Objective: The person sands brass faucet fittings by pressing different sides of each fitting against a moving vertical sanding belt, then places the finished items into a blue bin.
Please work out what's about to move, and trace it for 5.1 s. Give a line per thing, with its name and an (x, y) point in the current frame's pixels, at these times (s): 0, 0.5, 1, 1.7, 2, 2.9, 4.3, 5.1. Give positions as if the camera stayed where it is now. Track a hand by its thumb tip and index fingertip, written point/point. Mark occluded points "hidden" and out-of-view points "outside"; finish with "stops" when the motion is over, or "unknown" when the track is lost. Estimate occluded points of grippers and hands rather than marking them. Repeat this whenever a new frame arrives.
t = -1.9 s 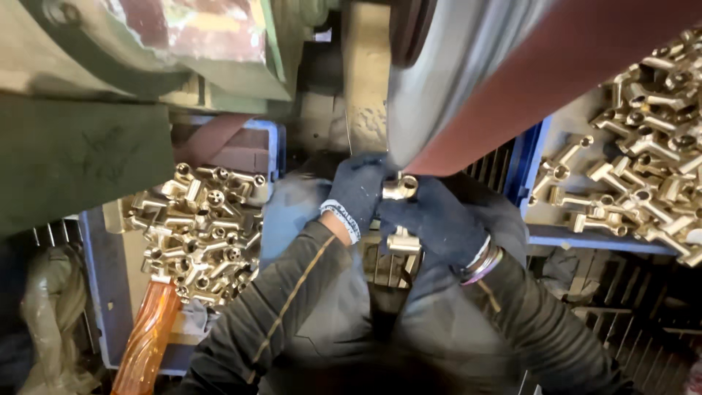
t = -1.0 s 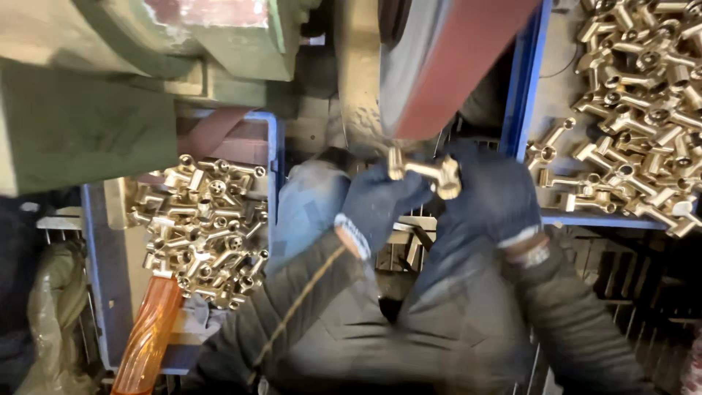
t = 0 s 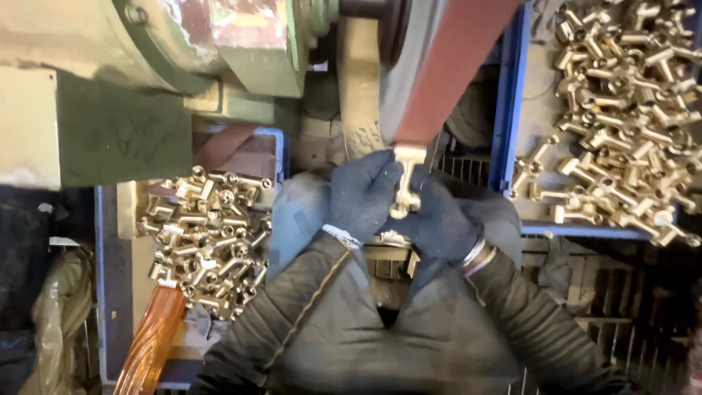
brass faucet fitting: (407, 184) (405, 189) (400, 182) (395, 197) (419, 243) (415, 255) (308, 310) hidden
left hand: (397, 171)/(400, 166) (385, 156)/(393, 156) (387, 163)/(393, 153) (385, 158)/(398, 157) (410, 231)/(423, 213) (402, 247)/(416, 234) (245, 345)/(260, 305) (309, 298)/(301, 272)
right hand: (385, 234)/(379, 200) (386, 197)/(382, 169) (376, 213)/(372, 177) (380, 203)/(374, 179) (396, 264)/(415, 212) (407, 279)/(412, 231) (351, 370)/(364, 323) (415, 303)/(416, 285)

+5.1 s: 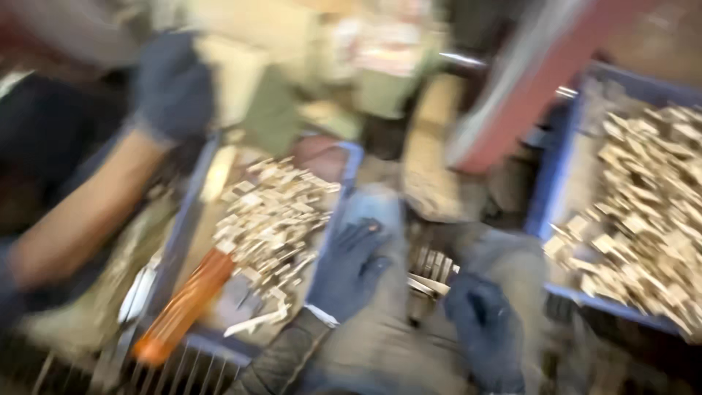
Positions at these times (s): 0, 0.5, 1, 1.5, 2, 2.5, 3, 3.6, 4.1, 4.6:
brass faucet fitting: hidden (599, 224) (637, 290) (461, 307) (470, 188) (470, 181) (467, 189) (468, 195) (495, 192) (493, 164)
left hand: (381, 262)/(381, 240) (426, 219)/(429, 207) (435, 239)/(440, 222) (437, 288)/(457, 274) (457, 185)/(459, 184) (448, 183)/(452, 188) (452, 182)/(455, 184) (455, 191)/(457, 193) (474, 213)/(479, 207) (474, 180)/(478, 180)
right hand: (461, 301)/(464, 288) (567, 231)/(585, 236) (584, 302)/(583, 286) (418, 332)/(426, 300) (440, 220)/(443, 192) (447, 208)/(445, 194) (439, 216)/(441, 187) (443, 228)/(446, 199) (487, 227)/(497, 196) (494, 194)/(492, 163)

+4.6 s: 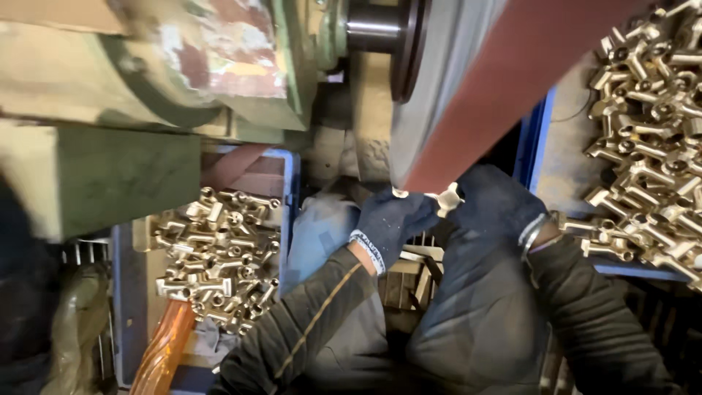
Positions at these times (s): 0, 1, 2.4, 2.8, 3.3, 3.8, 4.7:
brass faucet fitting: (432, 197) (404, 222) (412, 263) (432, 262) (439, 197) (402, 350) (406, 238)
left hand: (420, 200)/(427, 195) (391, 199)/(398, 200) (400, 248)/(409, 235) (424, 261)/(429, 248) (420, 204)/(427, 197) (364, 353)/(370, 328) (395, 206)/(402, 206)
right hand: (451, 206)/(442, 166) (392, 234)/(383, 223) (386, 289)/(386, 251) (440, 278)/(454, 239) (449, 209)/(447, 190) (387, 378)/(392, 321) (390, 254)/(380, 221)

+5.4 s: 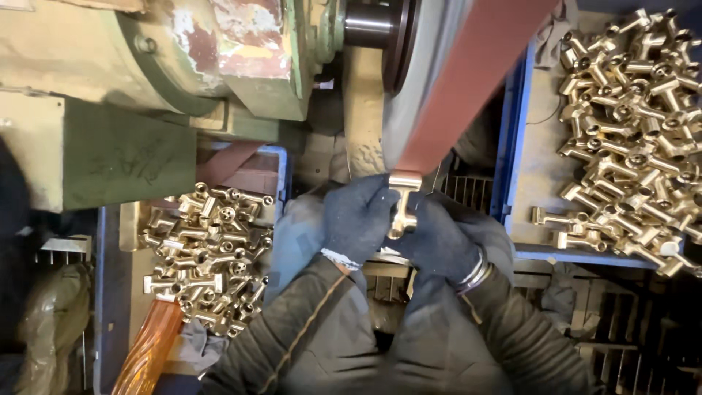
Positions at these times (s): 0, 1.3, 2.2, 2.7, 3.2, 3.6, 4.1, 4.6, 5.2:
brass faucet fitting: (404, 205) (422, 201) (420, 267) (397, 206) (400, 215) (395, 212) (407, 239) (423, 198) (391, 259)
left hand: (390, 193)/(393, 182) (415, 208)/(422, 202) (413, 255)/(420, 239) (386, 185)/(394, 187) (391, 205)/(397, 194) (384, 183)/(390, 187) (398, 229)/(408, 214) (411, 203)/(418, 195) (382, 251)/(391, 237)
right hand: (380, 245)/(375, 214) (440, 219)/(438, 186) (395, 291)/(395, 272) (381, 220)/(376, 204) (380, 245)/(377, 222) (376, 228)/(370, 204) (384, 263)/(385, 219) (438, 221)/(436, 179) (421, 292)/(424, 231)

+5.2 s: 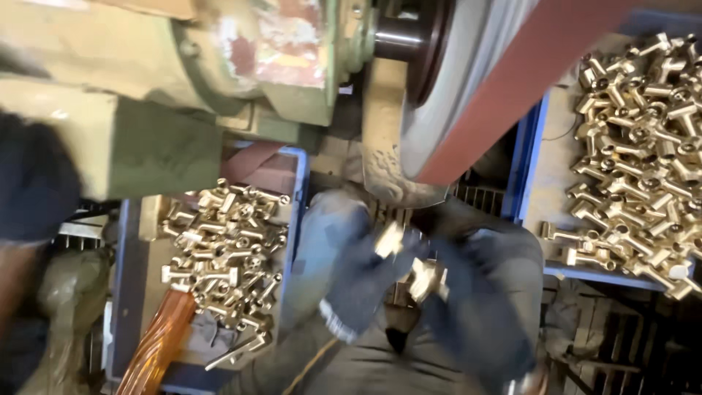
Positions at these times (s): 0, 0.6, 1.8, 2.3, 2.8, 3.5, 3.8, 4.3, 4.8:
brass faucet fitting: (412, 266) (205, 336) (225, 388) (225, 388) hidden hidden hidden hidden hidden
left hand: (404, 258)/(412, 245) (214, 321)/(206, 298) (4, 170)/(27, 191) (45, 130)/(52, 146) (99, 260)/(98, 232) outside outside outside outside/(380, 384)
right hand: (437, 300)/(444, 242) (364, 346)/(363, 313) outside outside outside outside outside outside outside

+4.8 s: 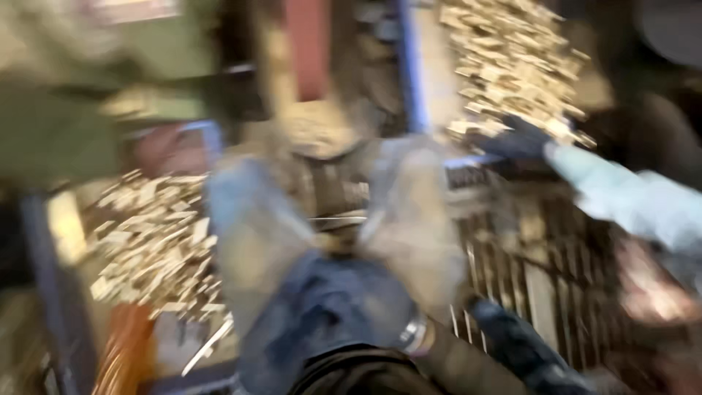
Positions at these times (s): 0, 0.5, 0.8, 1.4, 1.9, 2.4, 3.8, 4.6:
brass faucet fitting: hidden hidden hidden hidden (177, 245) (203, 289) stops
brass faucet fitting: hidden hidden hidden hidden hidden hidden (448, 107) (336, 266)
left hand: (286, 282)/(312, 252) (342, 266)/(352, 248) (346, 296)/(355, 277) (173, 253)/(138, 235) (173, 243)/(165, 239) (121, 283)/(134, 281) (254, 177)/(252, 165) (308, 275)/(315, 242)
right hand: (326, 310)/(310, 294) (348, 303)/(349, 259) (333, 306)/(328, 274) (345, 226)/(340, 227) (339, 215)/(335, 235) (339, 218)/(331, 230) (449, 121)/(461, 114) (315, 271)/(306, 257)

